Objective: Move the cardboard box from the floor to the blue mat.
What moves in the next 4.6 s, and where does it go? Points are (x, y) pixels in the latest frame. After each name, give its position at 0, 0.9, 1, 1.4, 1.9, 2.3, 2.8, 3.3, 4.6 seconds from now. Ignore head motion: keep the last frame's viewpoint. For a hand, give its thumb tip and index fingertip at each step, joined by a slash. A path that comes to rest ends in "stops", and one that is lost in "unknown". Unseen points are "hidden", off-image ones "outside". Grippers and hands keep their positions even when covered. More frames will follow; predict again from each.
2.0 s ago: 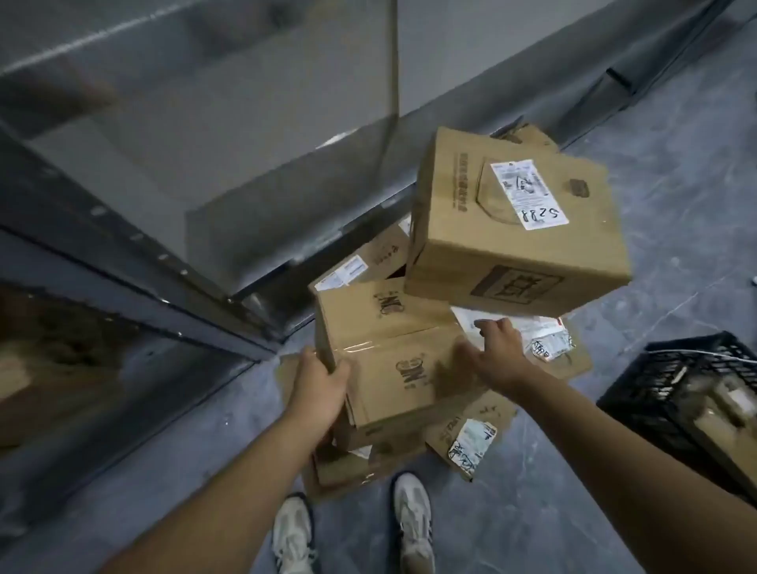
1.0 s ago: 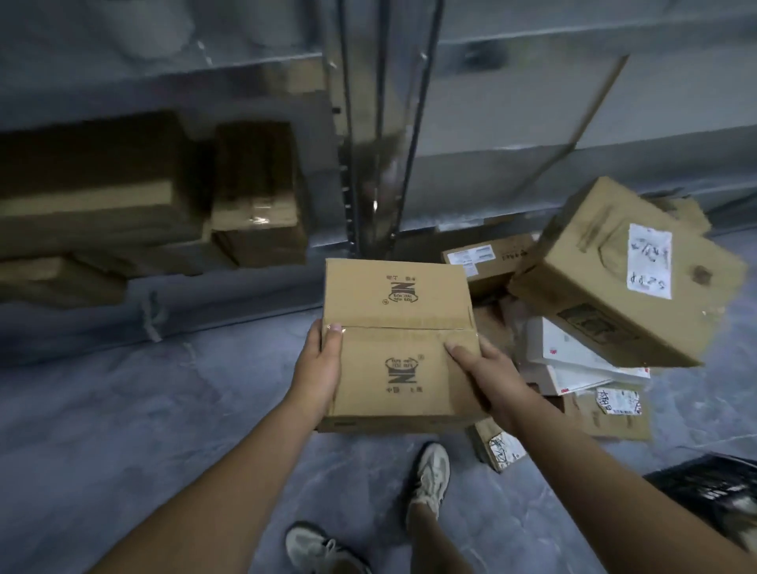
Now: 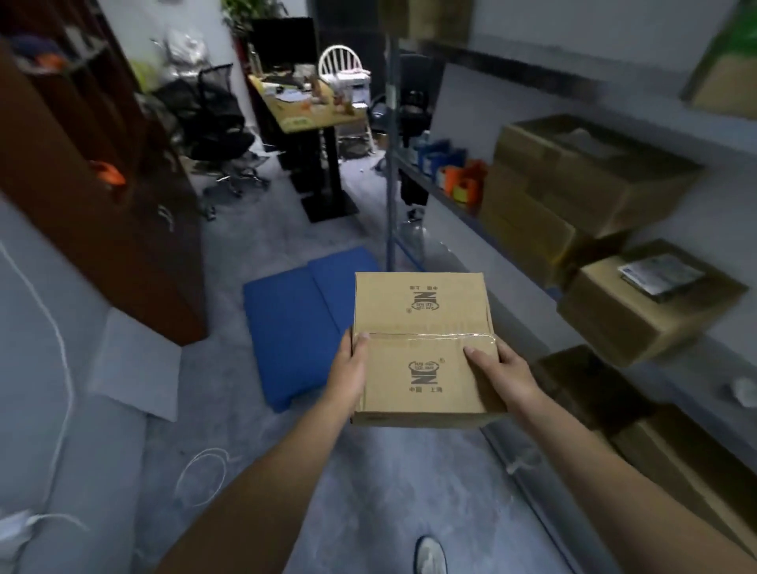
square cardboard box with black logos and clear tape: (423, 347) (260, 211) (258, 204) (260, 181) (263, 198) (270, 250) (278, 273) (270, 238) hidden
left hand: (362, 330)/(365, 326) (219, 216)/(224, 219) (218, 206)/(221, 210) (228, 182)/(229, 186) (238, 201)/(240, 202) (248, 251)/(251, 255) (259, 275)/(258, 276) (269, 230)/(266, 226) (391, 104)/(423, 88)
right hand: (469, 345)/(474, 334) (290, 208)/(292, 204) (289, 199)/(289, 198) (287, 173)/(285, 178) (285, 194)/(285, 194) (289, 247)/(289, 248) (297, 270)/(296, 267) (290, 231)/(300, 231) (404, 91)/(456, 68)

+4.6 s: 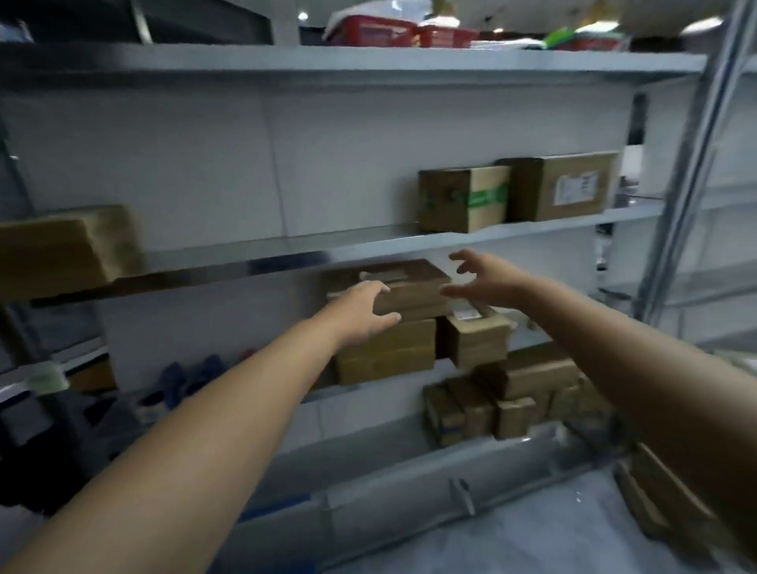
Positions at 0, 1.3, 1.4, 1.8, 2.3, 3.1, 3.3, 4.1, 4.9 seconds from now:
flat cardboard box with pink tape: hidden (714, 469) (714, 469) (714, 469) (714, 469) (710, 436) (713, 396) (668, 324) (438, 494)
left hand: (401, 315)/(390, 289) (748, 303)/(740, 293) (749, 305)/(742, 296) outside (702, 417)/(687, 416) (683, 428)/(676, 432) (683, 391)/(678, 395) (648, 327)/(633, 338) (437, 541)/(428, 561)
right hand: (437, 291)/(449, 257) outside outside outside (741, 423)/(748, 424) (728, 432)/(732, 437) (733, 393)/(736, 397) (678, 316)/(665, 319) (429, 447)/(418, 442)

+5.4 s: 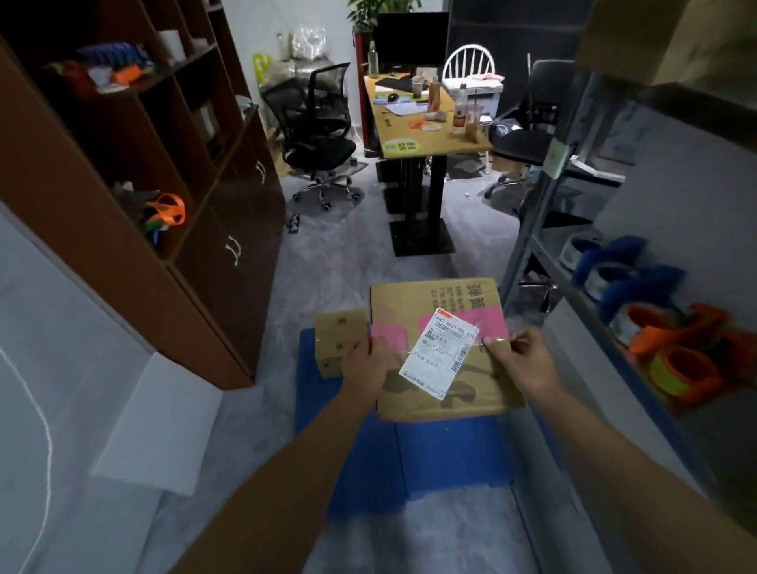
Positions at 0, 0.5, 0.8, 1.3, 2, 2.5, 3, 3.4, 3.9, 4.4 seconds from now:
flat cardboard box with pink tape: (441, 348) (417, 280) (410, 300) (403, 342) (395, 344) stops
left hand: (377, 340)/(387, 351) (377, 281)/(378, 284) (383, 302)/(381, 302) (398, 354)/(388, 342) (409, 306)/(397, 294) (428, 132)/(415, 103) (528, 206)/(542, 154) unknown
right hand: (484, 339)/(508, 346) (451, 279)/(458, 271) (438, 303)/(435, 293) (426, 352)/(426, 343) (423, 303)/(422, 294) (451, 121)/(450, 94) (560, 218)/(592, 180) unknown

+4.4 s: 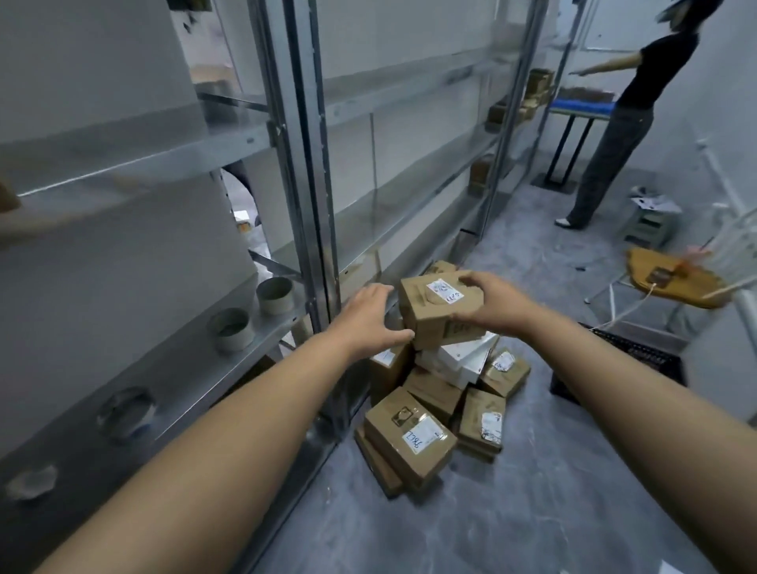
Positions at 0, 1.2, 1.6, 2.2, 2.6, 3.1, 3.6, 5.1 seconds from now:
cardboard box with fragile symbol and 7786 label: (410, 436) (414, 437) (421, 392) (387, 358) outside hidden hidden hidden
left hand: (415, 332)/(394, 283) (400, 423)/(380, 408) (393, 388)/(368, 383) (346, 379)/(302, 395) outside unknown
right hand: (449, 317)/(457, 279) (428, 444)/(433, 452) (440, 385)/(446, 386) (415, 326)/(416, 324) (213, 522)/(218, 499) unknown

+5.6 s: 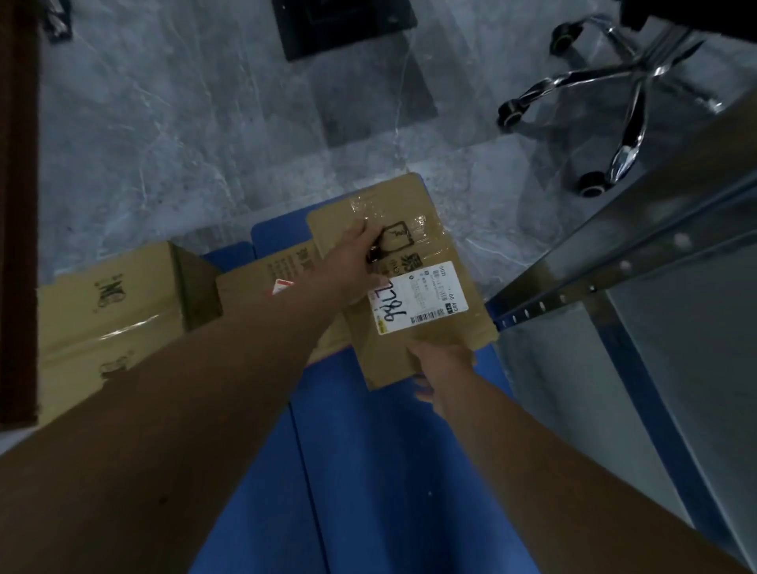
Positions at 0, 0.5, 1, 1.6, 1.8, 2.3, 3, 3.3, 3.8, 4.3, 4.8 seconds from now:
left hand: (385, 281)/(377, 219) (167, 314)/(173, 263) unknown
right hand: (415, 338)/(450, 350) (278, 314)/(361, 129) unknown

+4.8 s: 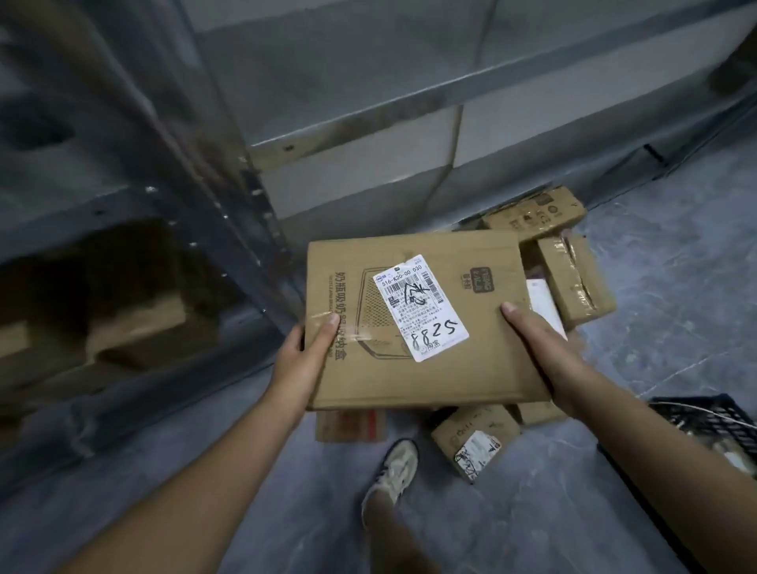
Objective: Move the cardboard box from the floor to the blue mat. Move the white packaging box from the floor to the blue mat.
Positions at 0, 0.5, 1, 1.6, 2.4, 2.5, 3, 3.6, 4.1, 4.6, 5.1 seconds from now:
large cardboard box with 5288 label: (422, 320) outside hidden hidden outside outside outside hidden hidden hidden hidden
right hand: (506, 306)/(493, 309) outside unknown

